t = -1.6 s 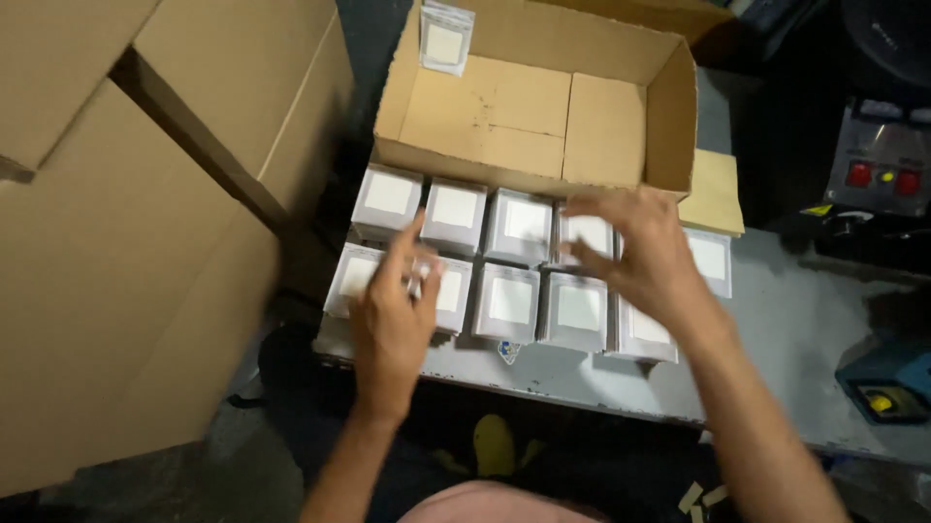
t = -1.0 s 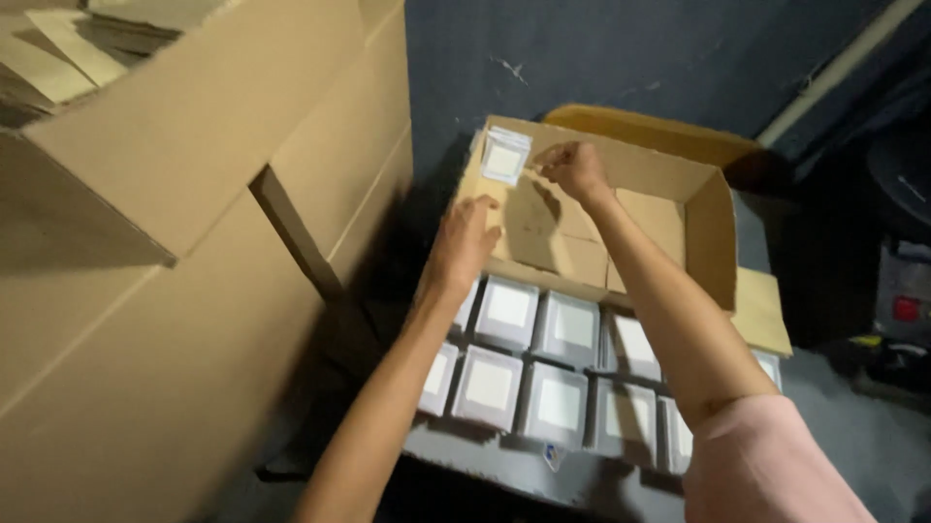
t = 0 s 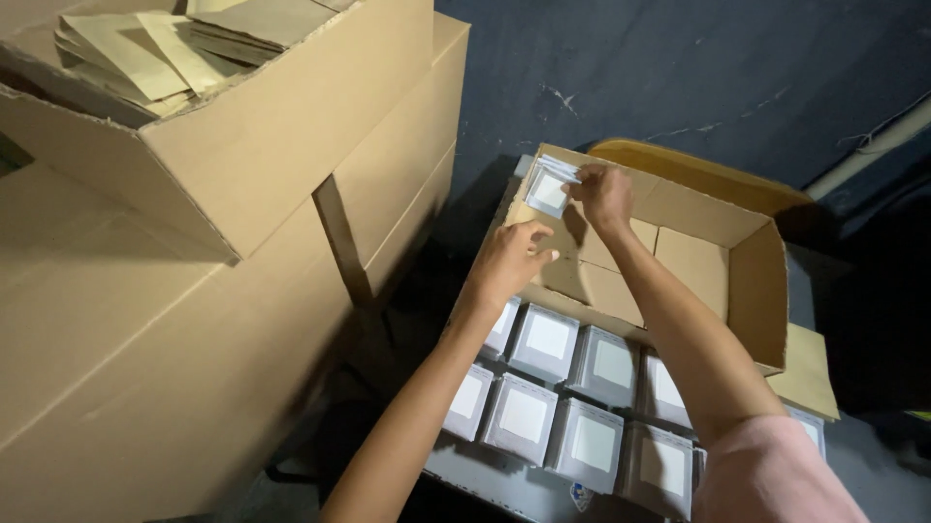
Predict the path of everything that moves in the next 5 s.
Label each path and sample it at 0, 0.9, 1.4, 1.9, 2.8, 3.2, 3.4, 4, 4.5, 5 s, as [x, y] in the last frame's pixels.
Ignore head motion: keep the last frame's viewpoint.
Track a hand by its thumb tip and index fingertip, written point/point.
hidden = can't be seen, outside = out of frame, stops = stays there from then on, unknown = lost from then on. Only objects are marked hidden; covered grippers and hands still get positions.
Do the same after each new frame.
white square sachet: [550, 190] [629, 423] outside outside outside outside outside outside stops
left hand: [553, 255]/[551, 237] [616, 437]/[602, 408] [597, 522]/[594, 504] outside/[607, 517] outside outside outside outside outside outside
right hand: [569, 192]/[575, 179] [654, 405]/[673, 373] outside/[648, 517] outside/[650, 518] outside outside outside outside outside outside

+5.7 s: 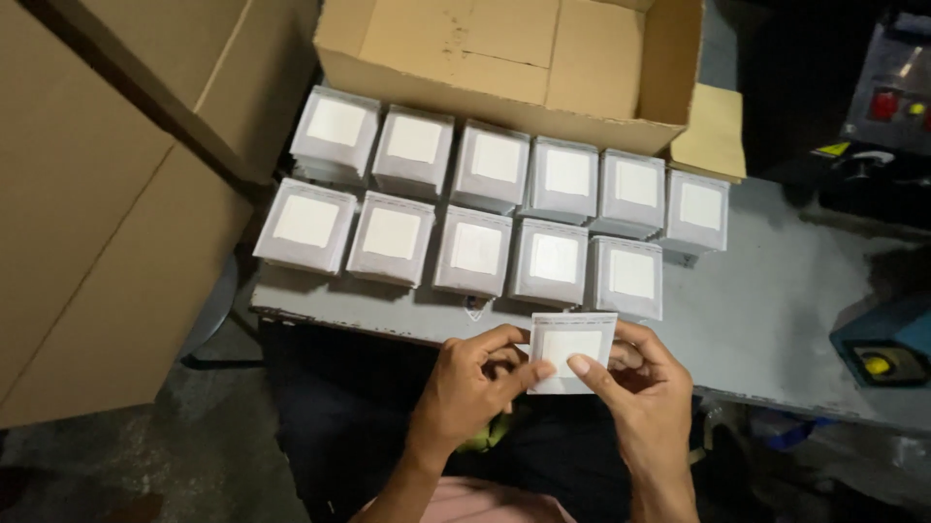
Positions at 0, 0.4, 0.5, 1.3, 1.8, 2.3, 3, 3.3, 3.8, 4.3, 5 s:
white square sachet: [572, 353] [628, 339] [674, 301] [629, 275] [626, 276] [627, 275] stops
left hand: [552, 366]/[536, 358] [569, 382]/[565, 375] [565, 373]/[566, 365] [606, 353]/[599, 294] [613, 352]/[602, 285] [612, 355]/[624, 291] [553, 334]/[537, 339] [449, 310]/[449, 320] [440, 212]/[432, 204] outside outside
right hand: [575, 360]/[593, 325] [648, 346]/[664, 314] [708, 316]/[711, 290] [666, 277]/[692, 251] [661, 279]/[680, 261] [640, 296]/[652, 271] [738, 293]/[731, 291] [750, 291]/[729, 297] [774, 232]/[757, 236] outside outside

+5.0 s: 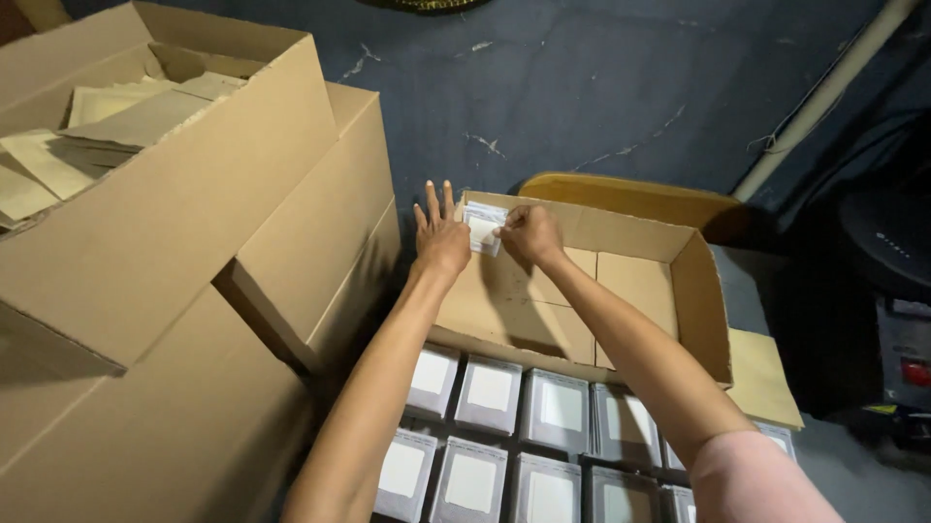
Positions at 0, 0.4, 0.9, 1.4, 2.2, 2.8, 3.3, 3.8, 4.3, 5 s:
white square sachet: [484, 231] [483, 231] [503, 219] [565, 354] outside outside outside outside outside outside
left hand: [459, 246]/[461, 231] [469, 245]/[470, 232] [456, 254]/[457, 232] [562, 390]/[548, 382] outside outside outside outside outside outside
right hand: [501, 233]/[505, 224] [491, 228]/[496, 217] [511, 215]/[520, 200] [589, 352]/[587, 336] outside outside outside outside outside outside

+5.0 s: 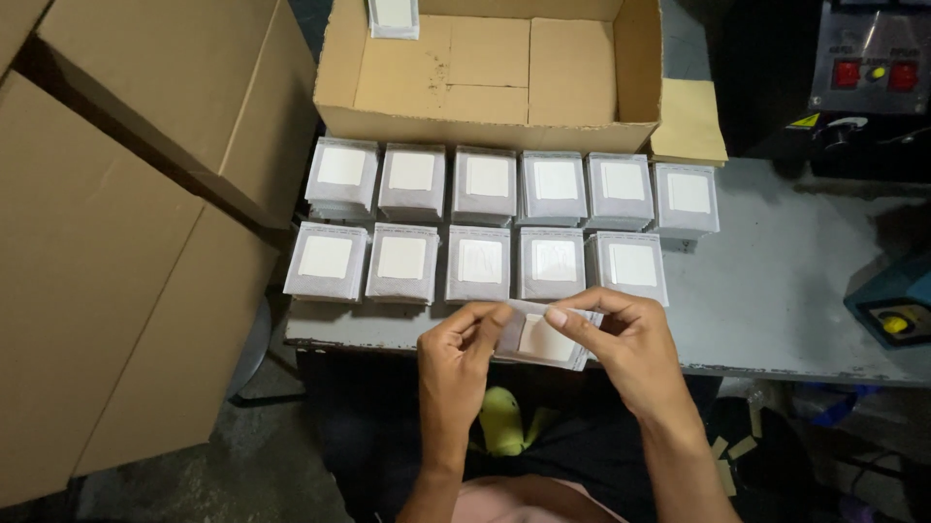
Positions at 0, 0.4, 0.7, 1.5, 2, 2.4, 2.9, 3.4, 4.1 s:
white square sachet: [545, 336] [564, 331] [563, 330] [520, 312] [539, 318] [531, 359] [519, 322] [524, 328] [624, 333]
left hand: [505, 310]/[519, 318] [538, 338]/[529, 324] [516, 349]/[544, 325] [515, 331]/[507, 318] [513, 339]/[496, 314] [515, 331]/[524, 335] [514, 339]/[495, 317] [521, 353]/[498, 323] [588, 388]/[575, 355]
right hand: [548, 312]/[549, 316] [562, 302]/[561, 307] [570, 308]/[570, 302] [534, 342]/[537, 315] [556, 322]/[557, 322] [552, 319]/[544, 324] [538, 355]/[549, 301] [549, 340]/[550, 312] [643, 348]/[667, 311]

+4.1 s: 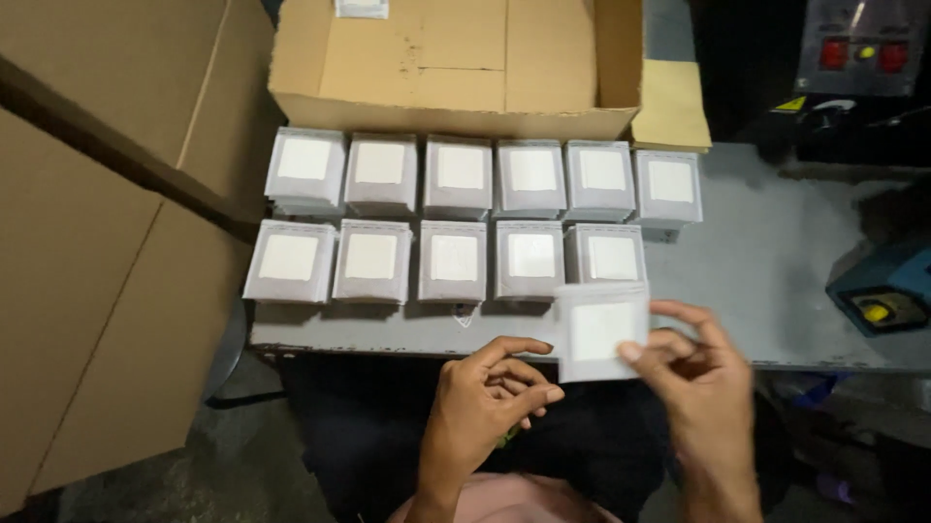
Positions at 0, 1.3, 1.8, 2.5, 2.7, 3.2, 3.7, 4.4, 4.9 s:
white square sachet: [602, 333] [680, 268] [672, 266] [662, 277] stops
white square sachet: [362, 6] [362, 6] [362, 6] [362, 6] [362, 6] [362, 6] [362, 6] outside outside
left hand: [563, 393]/[551, 357] [635, 300]/[626, 275] [628, 302]/[618, 273] [497, 228]/[494, 187] [422, 158]/[415, 122] [342, 42]/[338, 17] [343, 64]/[343, 33] outside outside
right hand: [621, 349]/[646, 309] [681, 275]/[706, 274] [677, 274]/[699, 269] [747, 241]/[750, 239] [725, 178]/[729, 167] [455, 45]/[459, 34] outside outside outside

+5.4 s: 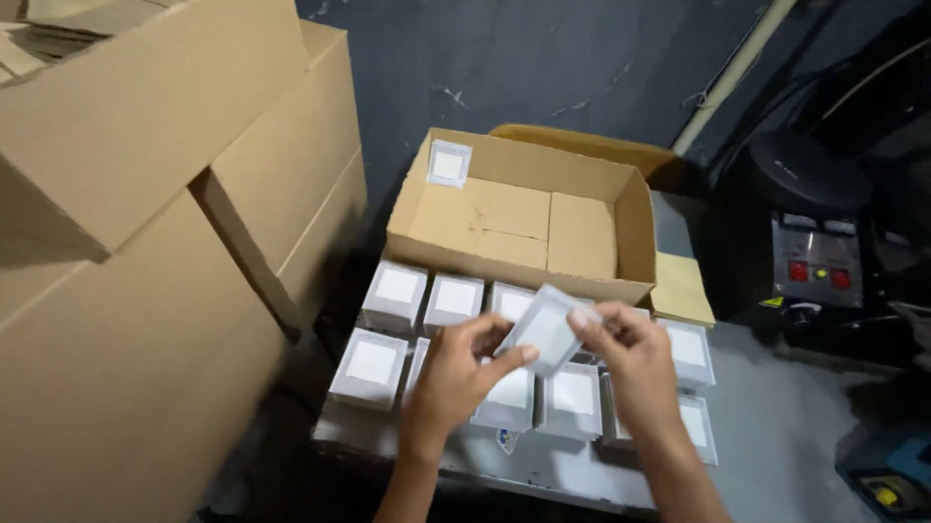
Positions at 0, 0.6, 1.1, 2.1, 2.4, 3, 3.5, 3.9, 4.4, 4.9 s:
white square sachet: [548, 331] [557, 397] [545, 417] [539, 447] [532, 447] [516, 445] [535, 444] [545, 461] [546, 479] [558, 455]
left hand: [535, 351]/[533, 344] [535, 396]/[529, 394] [525, 403]/[524, 415] [538, 434]/[522, 410] [534, 452]/[531, 448] [514, 431]/[516, 426] [529, 449]/[516, 421] [525, 440]/[527, 460] [527, 439]/[533, 470] [547, 469]/[529, 445]
right hand: [574, 318]/[570, 326] [568, 397]/[578, 407] [561, 404]/[553, 396] [548, 418]/[543, 417] [559, 428]/[560, 407] [549, 449]/[556, 410] [560, 441]/[574, 413] [558, 448]/[568, 417] [573, 437]/[567, 415] [571, 455]/[591, 415]

